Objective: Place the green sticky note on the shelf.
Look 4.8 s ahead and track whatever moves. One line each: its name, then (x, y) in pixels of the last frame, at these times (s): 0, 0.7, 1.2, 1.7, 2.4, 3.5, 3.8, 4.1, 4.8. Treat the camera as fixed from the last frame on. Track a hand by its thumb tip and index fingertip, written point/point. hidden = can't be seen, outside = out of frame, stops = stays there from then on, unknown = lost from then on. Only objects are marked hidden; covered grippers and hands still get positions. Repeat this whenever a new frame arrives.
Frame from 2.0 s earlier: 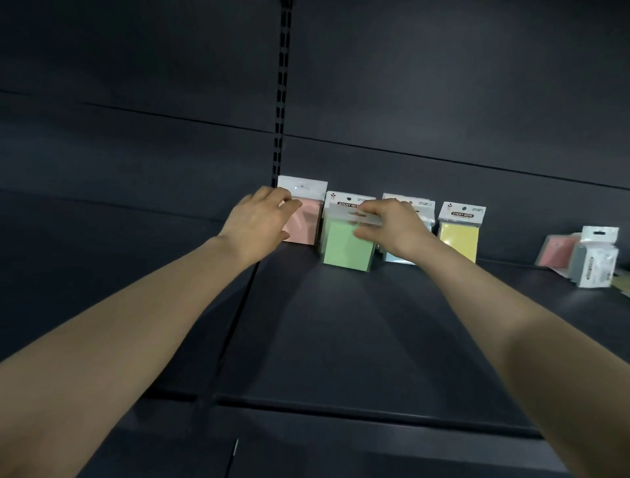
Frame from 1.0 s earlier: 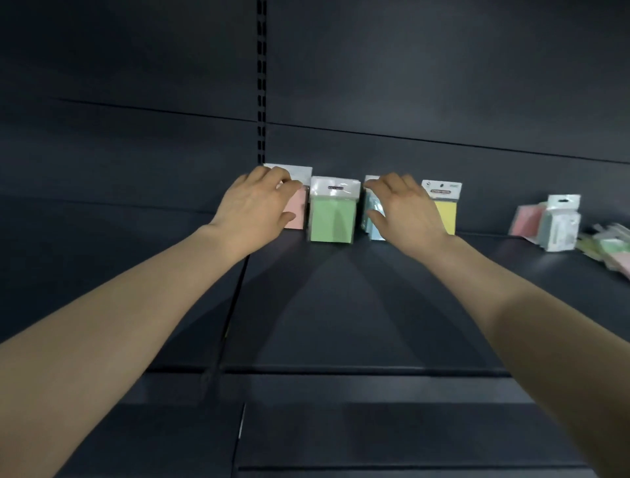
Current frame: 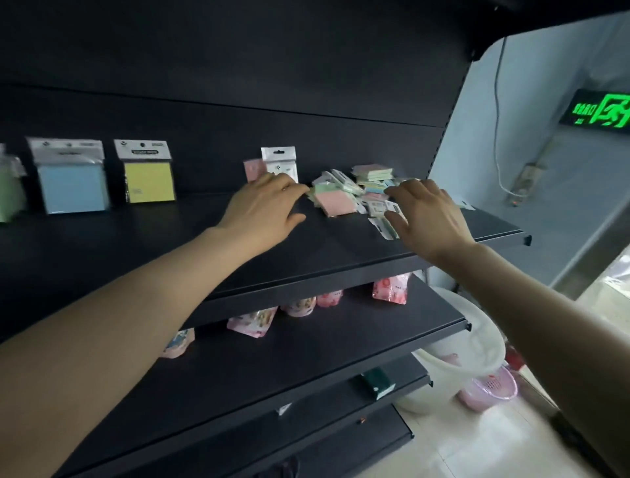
green sticky note pack: hidden (357, 176) (357, 176) (346, 195) (348, 182) (280, 201) (168, 222) outside outside
green sticky note pack: hidden hidden hidden (367, 180) (368, 187) (325, 179) (243, 187) (147, 200) outside
pink sticky note pack: (336, 202) (349, 202) (349, 214) (342, 224) stops
left hand: (303, 214)/(305, 183) (350, 208)/(343, 191) (355, 211)/(347, 205) (339, 200)/(333, 181) (334, 182)/(330, 181) (269, 194)/(257, 186) (158, 209)/(139, 196) outside outside
right hand: (391, 213)/(390, 193) (408, 198)/(403, 193) (342, 191)/(335, 175) (386, 169)/(382, 168) (371, 183)/(373, 168) (331, 176)/(330, 170) (251, 168)/(248, 170) (150, 185)/(146, 178) outside

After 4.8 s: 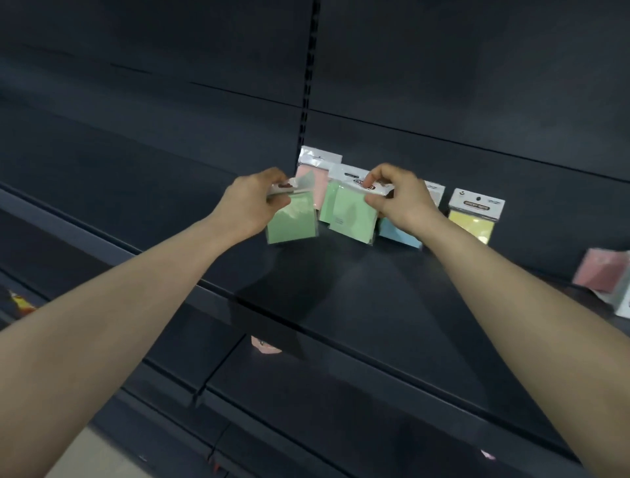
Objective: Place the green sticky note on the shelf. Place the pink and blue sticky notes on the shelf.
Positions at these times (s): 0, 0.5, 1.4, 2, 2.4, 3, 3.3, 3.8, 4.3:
green sticky note pack: (292, 214) (279, 203) (319, 215) (348, 213) (350, 212) (348, 197) stops
green sticky note pack: (354, 211) (338, 204) (336, 217) hidden hidden hidden hidden hidden hidden
left hand: (286, 195)/(285, 184) (267, 184)/(269, 177) (316, 192)/(310, 185) (279, 190)/(284, 172) (281, 204)/(285, 180) (302, 207)/(307, 182) (364, 231)/(373, 201) outside outside
right hand: (366, 197)/(363, 185) (357, 200)/(350, 178) (328, 206)/(336, 195) (355, 198)/(359, 199) (358, 196)/(359, 181) (392, 213)/(400, 187) (469, 261)/(482, 233) outside outside

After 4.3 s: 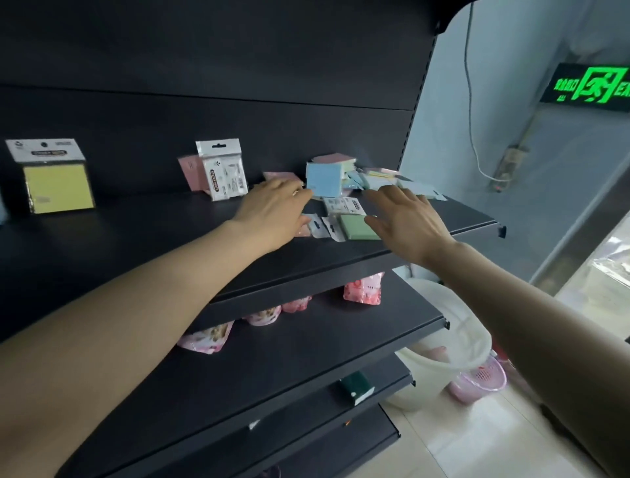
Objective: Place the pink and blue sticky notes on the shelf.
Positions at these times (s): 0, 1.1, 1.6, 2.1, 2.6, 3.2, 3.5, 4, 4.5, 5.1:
pink sticky note pack: (281, 176) (297, 189) (291, 191) (299, 179) (299, 189) (303, 191) (299, 170) (214, 198) outside outside
blue sticky note pack: (324, 179) (323, 183) (325, 181) (353, 202) (349, 200) (359, 183) (358, 169) (284, 172) (119, 213) outside
left hand: (309, 214)/(310, 184) (287, 188)/(304, 169) (291, 194)/(291, 176) (304, 171)/(304, 161) (295, 172)/(314, 148) (300, 182)/(317, 160) (293, 171)/(311, 135) (208, 183)/(211, 162) outside outside
right hand: (370, 216)/(366, 193) (348, 177)/(344, 158) (335, 182)/(329, 165) (377, 183)/(360, 188) (365, 197)/(350, 193) (368, 174)/(363, 166) (370, 160)/(370, 154) (292, 152)/(296, 154) (106, 191)/(91, 167) outside

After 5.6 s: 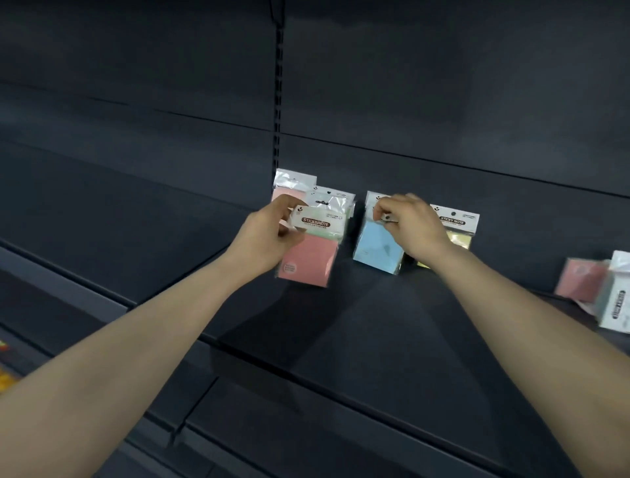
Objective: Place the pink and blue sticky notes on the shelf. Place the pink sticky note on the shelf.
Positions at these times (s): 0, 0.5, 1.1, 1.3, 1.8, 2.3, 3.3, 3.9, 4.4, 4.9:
pink sticky note pack: (311, 250) (310, 245) (297, 234) (277, 221) (277, 207) (279, 202) (284, 203) stops
left hand: (302, 234)/(304, 209) (301, 228)/(307, 206) (290, 219)/(295, 199) (250, 198)/(257, 186) (235, 221)/(247, 201) (246, 220)/(257, 201) (253, 198)/(263, 176) (490, 325)/(509, 285) outside outside
right hand: (393, 224)/(379, 220) (380, 238)/(379, 226) (308, 230)/(317, 224) (292, 213)/(297, 208) (293, 194)/(295, 185) (286, 196)/(296, 174) (324, 207)/(338, 190) outside outside outside

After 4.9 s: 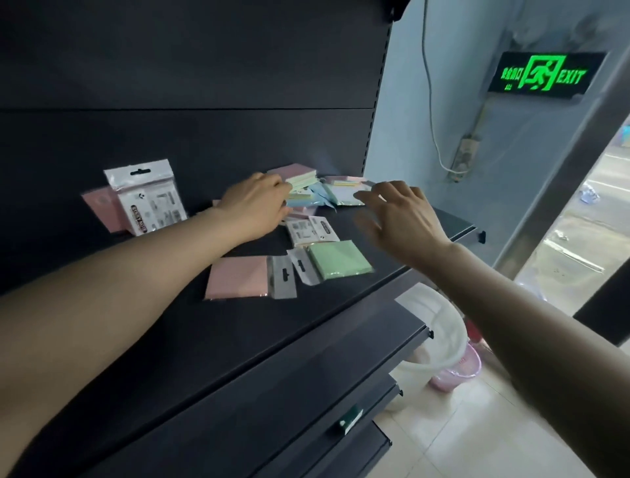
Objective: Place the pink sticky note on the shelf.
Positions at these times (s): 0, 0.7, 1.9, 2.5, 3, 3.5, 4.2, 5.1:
pink sticky note pack: (292, 172) (297, 179) (261, 210) (201, 220) outside hidden hidden hidden
pink sticky note pack: hidden hidden (302, 196) (265, 186) (26, 260) outside hidden outside
left hand: (292, 206)/(286, 190) (300, 190)/(298, 174) (270, 200)/(261, 188) (199, 210)/(195, 186) outside unknown
right hand: (361, 217)/(362, 199) (345, 189)/(338, 174) (312, 199)/(289, 173) (263, 170)/(256, 169) outside outside unknown

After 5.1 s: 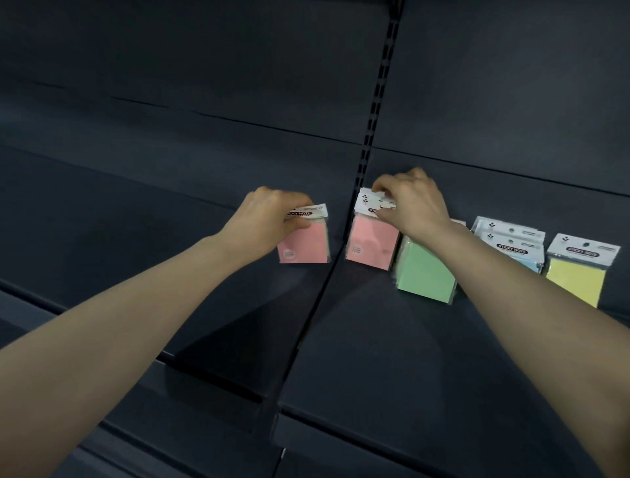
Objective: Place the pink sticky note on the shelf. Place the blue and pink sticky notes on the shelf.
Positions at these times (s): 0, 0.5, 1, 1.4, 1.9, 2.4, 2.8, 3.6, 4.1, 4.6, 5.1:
pink sticky note pack: (303, 237) (325, 239) (367, 238) (365, 239) (364, 238) (376, 247) (376, 247) hidden hidden hidden hidden
left hand: (307, 220)/(308, 214) (329, 211)/(333, 205) (334, 203)/(338, 188) (309, 209)/(310, 200) (311, 210)/(313, 200) (398, 228)/(409, 199) (622, 322)/outside outside outside outside outside
right hand: (380, 211)/(378, 191) (376, 229)/(366, 214) (388, 234)/(395, 233) (390, 230)/(399, 228) (407, 238)/(402, 215) (509, 239)/(527, 216) outside outside outside outside outside

